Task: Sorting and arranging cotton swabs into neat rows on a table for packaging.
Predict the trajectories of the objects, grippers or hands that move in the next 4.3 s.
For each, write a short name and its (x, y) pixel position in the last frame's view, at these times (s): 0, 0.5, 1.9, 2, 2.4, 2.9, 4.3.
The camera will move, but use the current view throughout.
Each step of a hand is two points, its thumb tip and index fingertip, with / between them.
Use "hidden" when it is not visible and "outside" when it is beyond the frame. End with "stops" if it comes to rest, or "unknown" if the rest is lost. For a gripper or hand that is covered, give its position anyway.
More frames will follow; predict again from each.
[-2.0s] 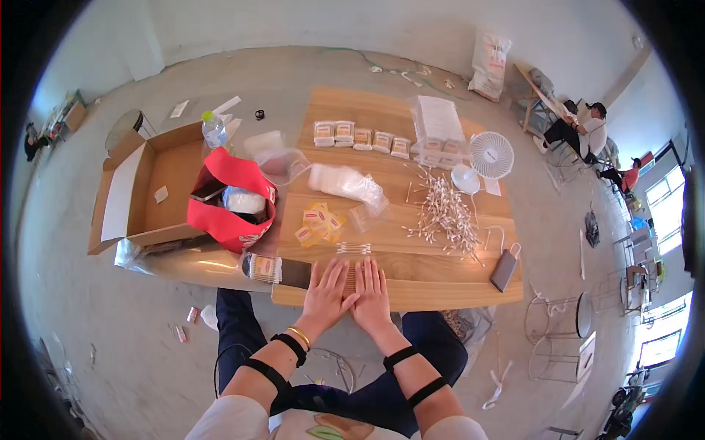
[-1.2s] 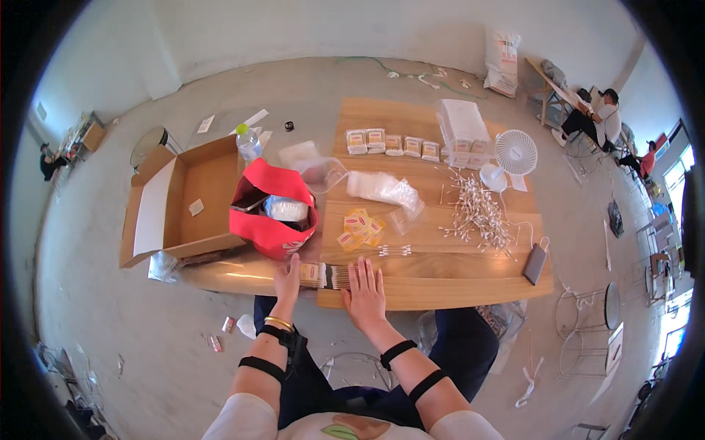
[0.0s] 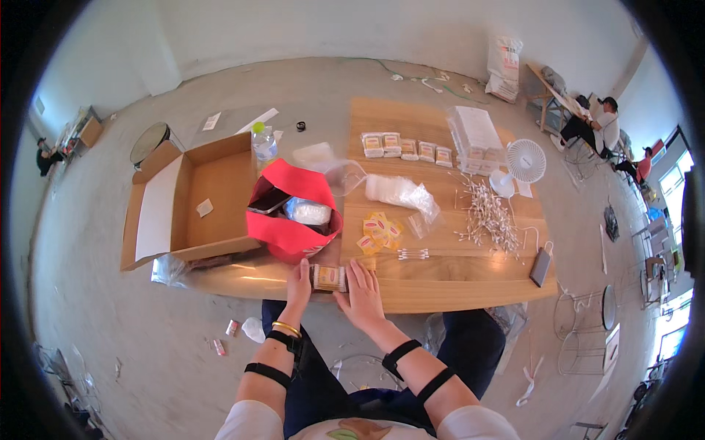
labelled packet of cotton swabs: (327, 277) (328, 275) (289, 294) (301, 298) (323, 343) (339, 357) (364, 358)
left hand: (305, 259)/(309, 267) (329, 270)/(326, 269) (283, 301)/(286, 289) (281, 312)/(277, 297) (338, 346)/(325, 336) (354, 358)/(343, 343) (365, 348)/(366, 339)
right hand: (332, 295)/(348, 263) (342, 282)/(346, 266) (309, 295)/(310, 291) (314, 300)/(316, 298) (336, 343)/(326, 333) (352, 358)/(344, 348) (385, 344)/(386, 338)

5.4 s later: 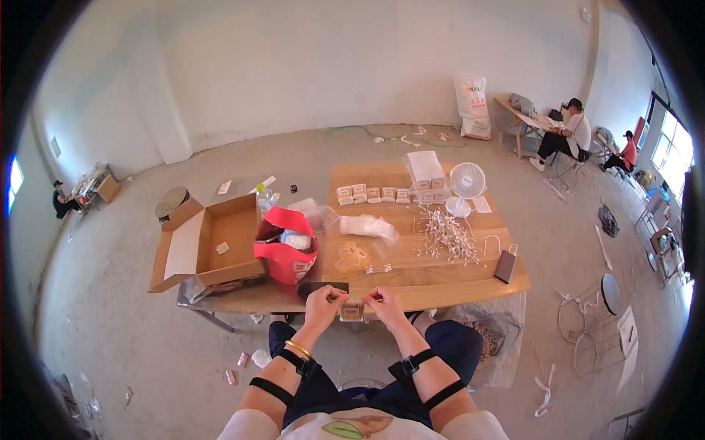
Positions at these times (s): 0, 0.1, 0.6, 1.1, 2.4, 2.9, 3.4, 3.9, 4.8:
labelled packet of cotton swabs: (351, 310) (353, 305) (357, 307) (362, 305) (377, 194) stops
small empty clear plastic bag: (382, 250) (382, 250) (382, 250) (382, 250) (382, 250) (382, 250) (391, 254) (362, 281) (354, 301)
left hand: (346, 296)/(341, 298) (348, 295)/(341, 298) (355, 304)/(345, 304) (356, 303)/(352, 295) (364, 293)/(356, 300) (361, 294)/(353, 301) (365, 291)/(357, 293) (368, 305)/(369, 305) (352, 297)/(353, 302)
right hand: (361, 298)/(364, 298) (362, 296)/(365, 297) (361, 305)/(371, 307) (362, 314)/(369, 308) (384, 200)/(390, 199) (399, 228)/(403, 227) (395, 261)/(398, 261) (372, 275)/(369, 270) (359, 296)/(359, 298)

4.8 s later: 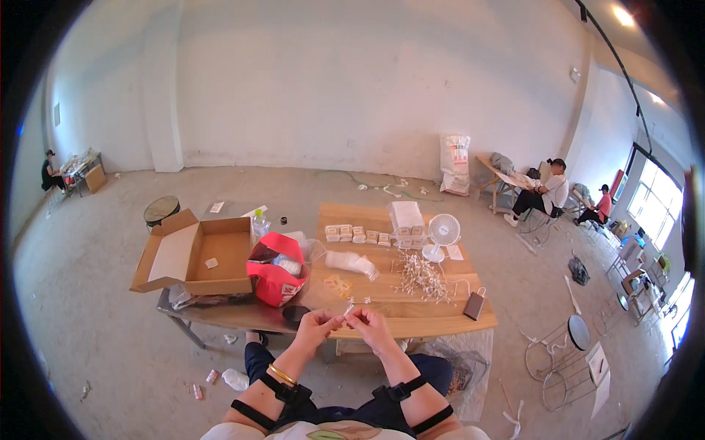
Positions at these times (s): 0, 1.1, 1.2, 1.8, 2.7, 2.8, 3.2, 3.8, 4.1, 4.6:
small empty clear plastic bag: (342, 320) (339, 311) (340, 311) (334, 329) (330, 340) (329, 340) (319, 343) (268, 317) (276, 319) (289, 315)
left hand: (339, 317)/(339, 322) (326, 311)/(332, 335) (324, 313)/(329, 337) (335, 333)/(330, 331) (340, 364)/(345, 313) (337, 363)/(341, 317) (326, 364)/(329, 330) (275, 329)/(269, 312) (282, 332)/(278, 313) (292, 331)/(293, 309)
right hand: (346, 317)/(345, 318) (342, 319)/(345, 322) (345, 318)/(348, 321) (336, 326)/(337, 329) (334, 341)/(339, 344) (333, 341)/(339, 344) (325, 345)/(332, 348) (329, 344)/(328, 352) (332, 348)/(331, 355) (333, 351)/(331, 358)

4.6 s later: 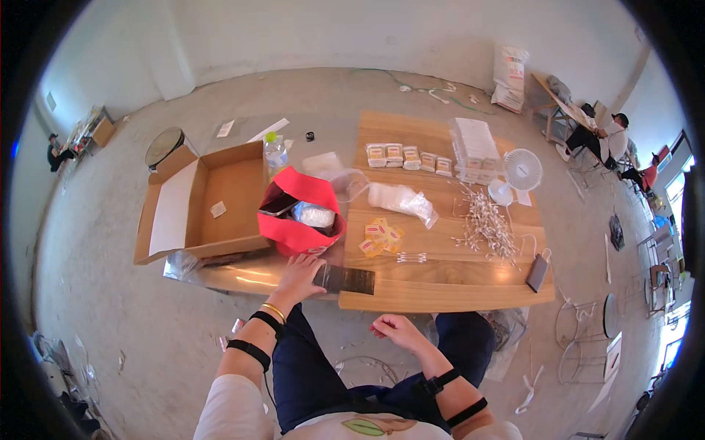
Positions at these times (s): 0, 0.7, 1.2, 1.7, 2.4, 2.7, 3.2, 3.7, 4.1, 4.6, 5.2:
row of cotton swabs: (411, 257) (411, 257) (411, 257) (411, 257) (425, 269) (423, 268) (430, 267) stops
left hand: (323, 290)/(323, 263) (410, 284)/(404, 252) (406, 296)/(402, 264) (407, 298)/(406, 267) (412, 283)/(409, 252) (409, 283)/(406, 255) (410, 288)/(410, 255) (408, 290)/(410, 260) (410, 288)/(414, 259) stops
right hand: (374, 323)/(370, 329) (422, 295)/(416, 297) (456, 252)/(456, 241) (435, 244)/(435, 240) (429, 265)/(432, 257) (449, 259)/(450, 257) (439, 236)/(442, 228) (434, 235)/(443, 228) (444, 257)/(451, 252) (464, 245)/(472, 247) (429, 246)/(437, 239)

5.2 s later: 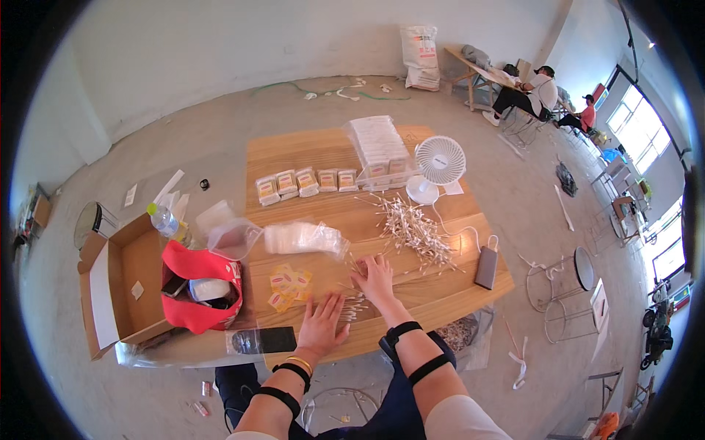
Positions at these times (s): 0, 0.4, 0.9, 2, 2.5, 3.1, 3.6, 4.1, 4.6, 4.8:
row of cotton swabs: (351, 306) (348, 306) (352, 304) (342, 304) (335, 304) (346, 309) (339, 309) stops
left hand: (346, 326)/(340, 297) (346, 327)/(337, 293) (348, 325)/(335, 291) (345, 323)/(322, 287) (330, 311)/(304, 278) (354, 325)/(336, 291) (351, 329)/(334, 293) (349, 343)/(332, 307) (350, 328)/(332, 290) (352, 332)/(332, 294)
right hand: (353, 272)/(361, 262) (350, 289)/(348, 286) (390, 248)/(389, 243) (368, 284)/(362, 280) (372, 285)/(365, 278) (371, 289)/(367, 280) (376, 294)/(377, 285) stops

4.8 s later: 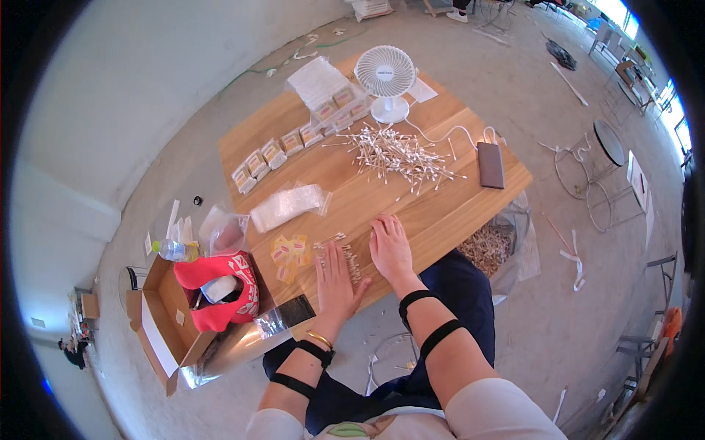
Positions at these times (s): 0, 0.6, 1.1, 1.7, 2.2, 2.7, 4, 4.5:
left hand: (370, 278)/(336, 248) (374, 284)/(344, 255) (362, 265)/(333, 238) (346, 295)/(317, 272) (354, 291)/(327, 268) (361, 289)/(338, 265) (360, 286)/(325, 266) (365, 291)/(340, 264)
right hand: (374, 234)/(374, 223) (371, 234)/(373, 222) (372, 235)/(376, 223) (374, 234)/(375, 222) (359, 259)/(354, 253) (352, 260)/(347, 257) (364, 287)/(361, 252) (351, 290)/(351, 258)

